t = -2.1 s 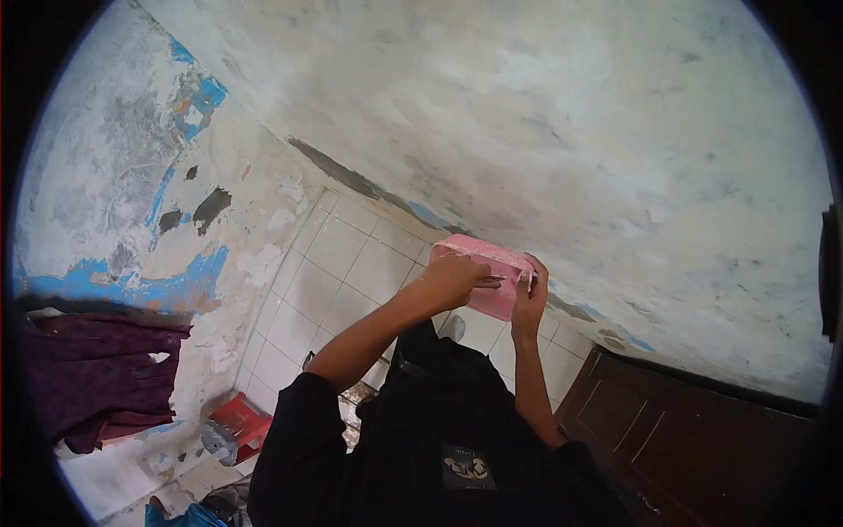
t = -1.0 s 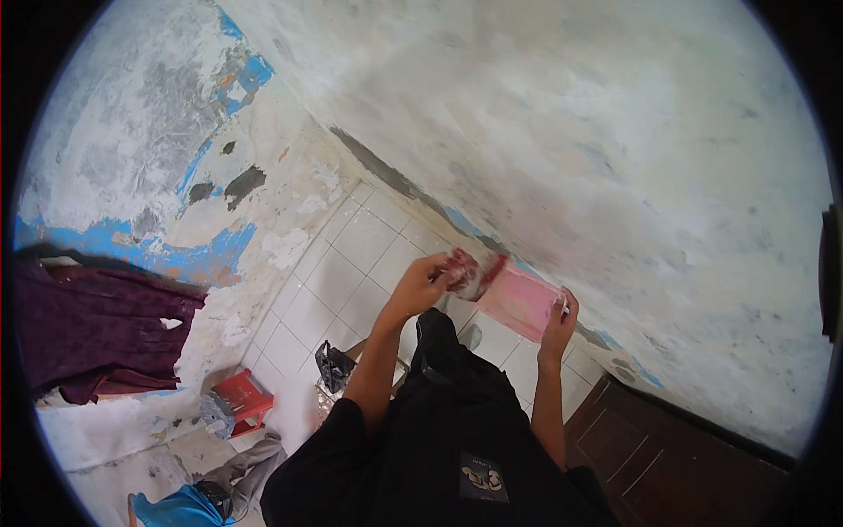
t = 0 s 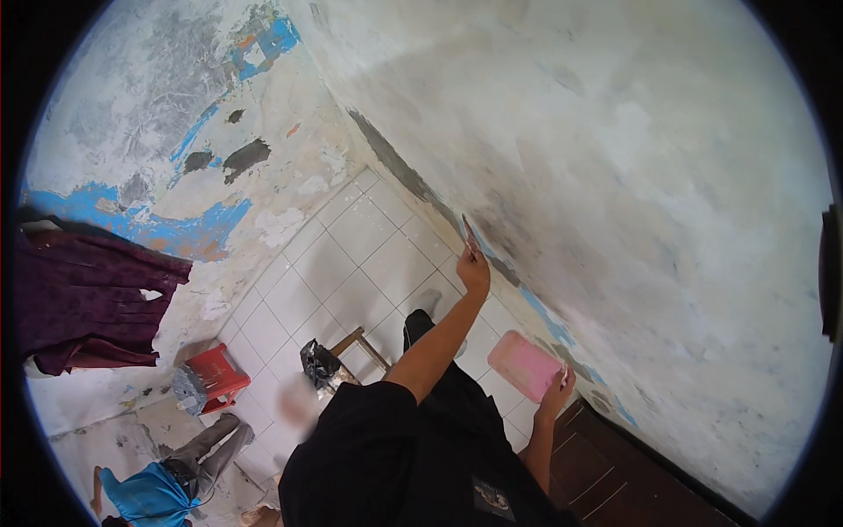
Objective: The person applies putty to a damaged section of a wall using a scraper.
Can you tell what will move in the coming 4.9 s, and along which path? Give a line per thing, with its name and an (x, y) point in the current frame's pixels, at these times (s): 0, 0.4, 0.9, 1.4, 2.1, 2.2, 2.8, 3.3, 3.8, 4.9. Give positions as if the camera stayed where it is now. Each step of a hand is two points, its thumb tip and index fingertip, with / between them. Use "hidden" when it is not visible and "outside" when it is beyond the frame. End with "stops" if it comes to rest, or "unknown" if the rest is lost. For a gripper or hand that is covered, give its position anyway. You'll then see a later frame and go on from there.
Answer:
pink plastic tray: (528, 366) (532, 388) (531, 381) (526, 387) (519, 383) (519, 384) (520, 385) (521, 377) (514, 383) (517, 388)
red putty scraper: (470, 237) (491, 242) (485, 258) (486, 232) (462, 249) (457, 242) (465, 221) (442, 213) (452, 222) (466, 249)
left hand: (476, 249)/(474, 240) (500, 251)/(486, 231) (491, 267)/(485, 252) (494, 247)/(484, 229) (462, 259)/(463, 253) (456, 248)/(456, 242) (464, 218)/(467, 215) (433, 209)/(439, 206) (454, 227)/(460, 231) (470, 257)/(471, 256)
right hand: (561, 371)/(564, 366) (565, 391)/(567, 387) (566, 383)/(569, 379) (560, 389)/(563, 384) (552, 383)/(554, 380) (552, 385)/(554, 382) (554, 388)/(555, 386) (554, 378)/(555, 377) (547, 382)/(548, 381) (548, 384)/(551, 383)

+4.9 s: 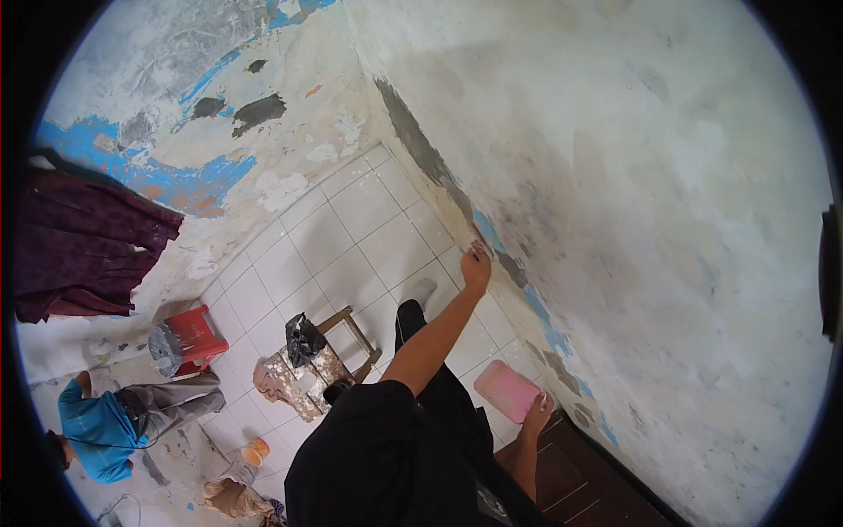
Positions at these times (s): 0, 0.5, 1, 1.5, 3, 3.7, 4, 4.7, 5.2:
pink plastic tray: (508, 393) (509, 396) (503, 385) (500, 352) (480, 287) (489, 266) (498, 271) stops
red putty scraper: (478, 242) (476, 208) (476, 200) (462, 202) (445, 157) (479, 254) (491, 260) (493, 280) (490, 272)
left hand: (481, 251)/(482, 251) (476, 202)/(480, 206) (474, 192)/(477, 195) (459, 191)/(464, 193) (432, 160)/(435, 159) (462, 247)/(472, 247) (475, 251)/(480, 252) (476, 268)/(488, 272) (473, 258)/(482, 264)
right hand: (541, 393)/(543, 392) (541, 398)/(542, 396) (535, 389)/(537, 388) (537, 355)/(538, 357) (515, 294)/(522, 293) (525, 279)/(533, 271) (533, 283)/(544, 276) (537, 287)/(550, 282) (538, 284)/(551, 280)

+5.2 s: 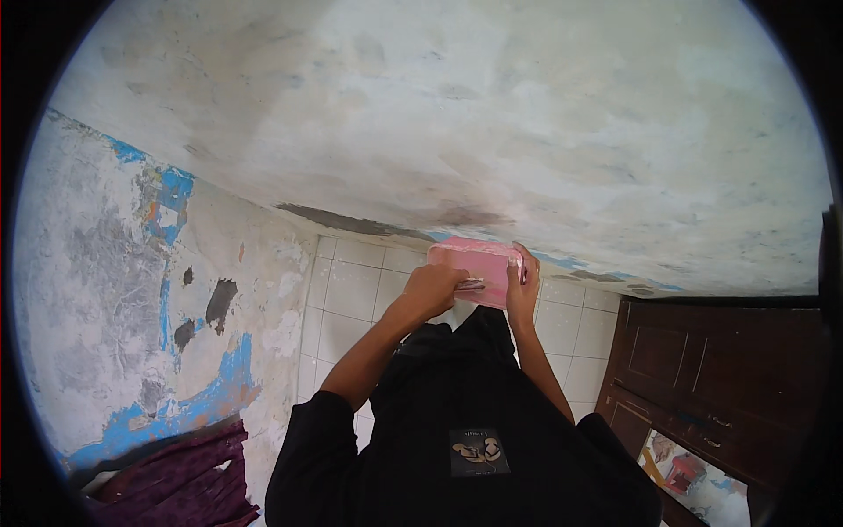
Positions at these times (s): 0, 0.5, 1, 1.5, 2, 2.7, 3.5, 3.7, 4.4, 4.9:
pink plastic tray: (478, 271) (471, 268) (473, 268) (477, 270) (482, 269) (471, 277) (498, 282) (497, 279) (491, 281) (500, 290)
red putty scraper: (470, 283) (478, 279) (481, 284) (486, 285) (479, 284) (469, 282) (385, 243) (391, 233) (416, 213) (395, 216)
left hand: (451, 286)/(461, 282) (462, 283)/(472, 279) (461, 284)/(474, 281) (464, 284)/(479, 279) unknown
right hand: (509, 260)/(516, 246) (505, 256)/(507, 241) (509, 254)/(511, 240) (512, 257)/(514, 243) (521, 257)/(522, 243) (504, 255)/(503, 243) (532, 267)/(533, 257) (533, 266)/(535, 255) (526, 260)/(527, 251) (536, 271)/(537, 262)

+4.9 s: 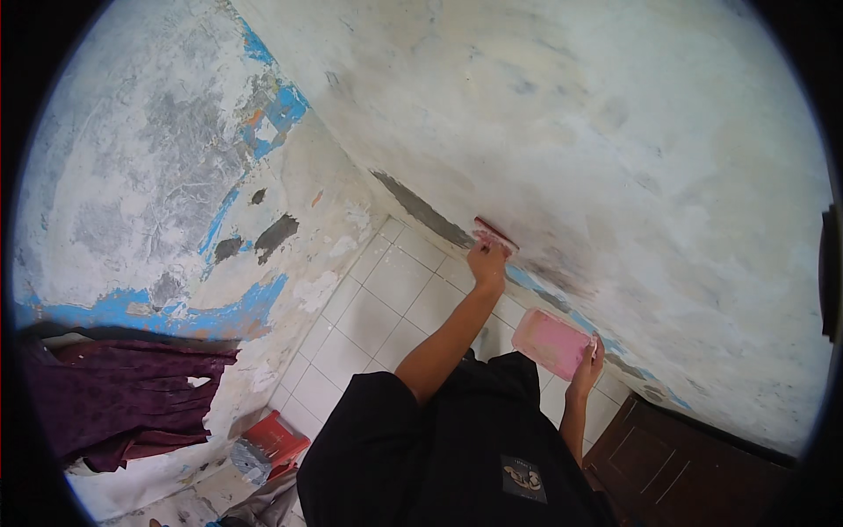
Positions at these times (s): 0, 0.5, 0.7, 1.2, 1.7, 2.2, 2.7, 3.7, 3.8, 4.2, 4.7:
red putty scraper: (494, 237) (471, 256) (471, 239) (483, 237) (486, 224) (475, 251) (491, 241) (459, 250) (473, 239) (484, 239) (524, 249)
left hand: (498, 242)/(500, 240) (470, 256)/(474, 257) (465, 244)/(468, 242) (482, 247)/(486, 243) (504, 228)/(505, 228) (477, 257)/(479, 255) (487, 251)/(489, 246) (460, 244)/(463, 243) (472, 231)/(474, 229) (484, 244)/(485, 241) (524, 261)/(527, 255)
right hand: (592, 342)/(594, 334) (590, 342)/(592, 335) (585, 341)/(587, 332) (580, 342)/(585, 333) (583, 341)/(587, 332) (576, 332)/(580, 323) (581, 346)/(586, 337) (580, 332)/(583, 323) (586, 342)/(590, 332) (592, 349)/(595, 340) (587, 340)/(588, 333)

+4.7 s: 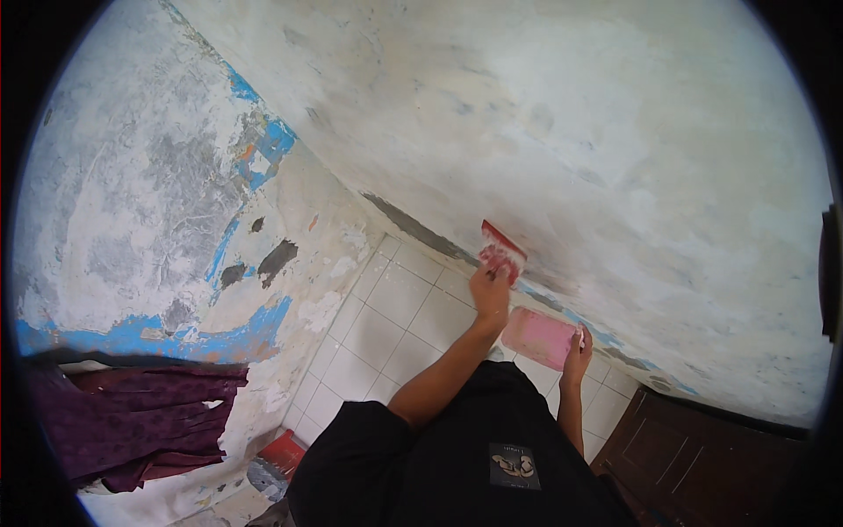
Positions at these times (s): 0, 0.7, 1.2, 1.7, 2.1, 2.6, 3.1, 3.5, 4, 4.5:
pink plastic tray: (541, 339) (545, 337) (545, 338) (537, 345) (518, 328) (467, 312) (459, 299) (472, 298) stops
red putty scraper: (501, 253) (494, 250) (502, 265) (445, 268) (459, 309) (449, 309) (449, 294) (471, 299) (477, 308) (478, 314)
left hand: (502, 264)/(504, 258) (494, 259)/(496, 253) (507, 270)/(505, 262) (445, 281)/(443, 269) (447, 313)/(447, 307) (436, 313)/(444, 309) (432, 295)/(440, 293) (451, 297)/(458, 298) (458, 303)/(470, 303) (460, 309)/(468, 309)
right hand: (577, 333)/(578, 327) (581, 332)/(583, 325) (580, 332)/(583, 324) (572, 340)/(574, 330) (552, 323)/(556, 312) (500, 309)/(506, 296) (494, 303)/(502, 287) (506, 306)/(516, 290) stops

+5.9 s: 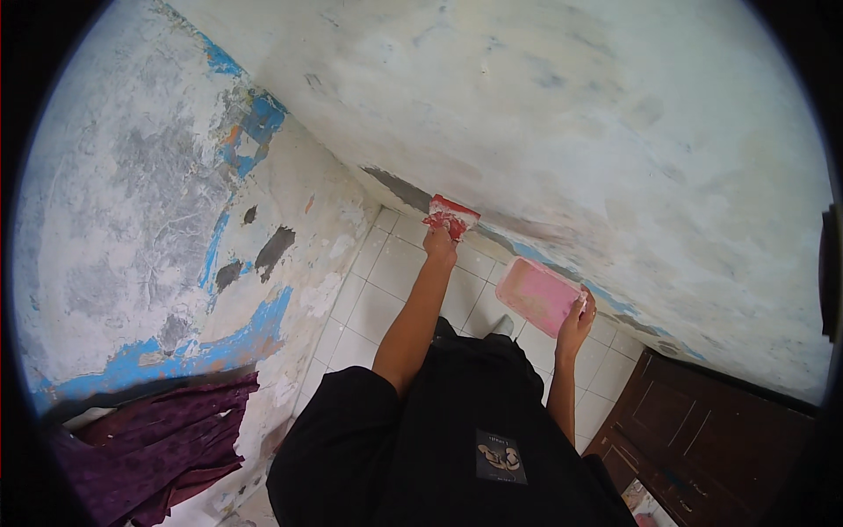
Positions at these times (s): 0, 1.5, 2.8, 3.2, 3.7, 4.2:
pink plastic tray: (541, 298) (546, 313) stops
red putty scraper: (450, 219) (458, 206) (471, 199) (440, 207) (453, 226) (470, 210)
left hand: (447, 221)/(443, 214) (463, 211)/(463, 205) (475, 214)/(477, 208) (451, 214)/(446, 206) (455, 222)/(458, 222) (474, 222)/(474, 214)

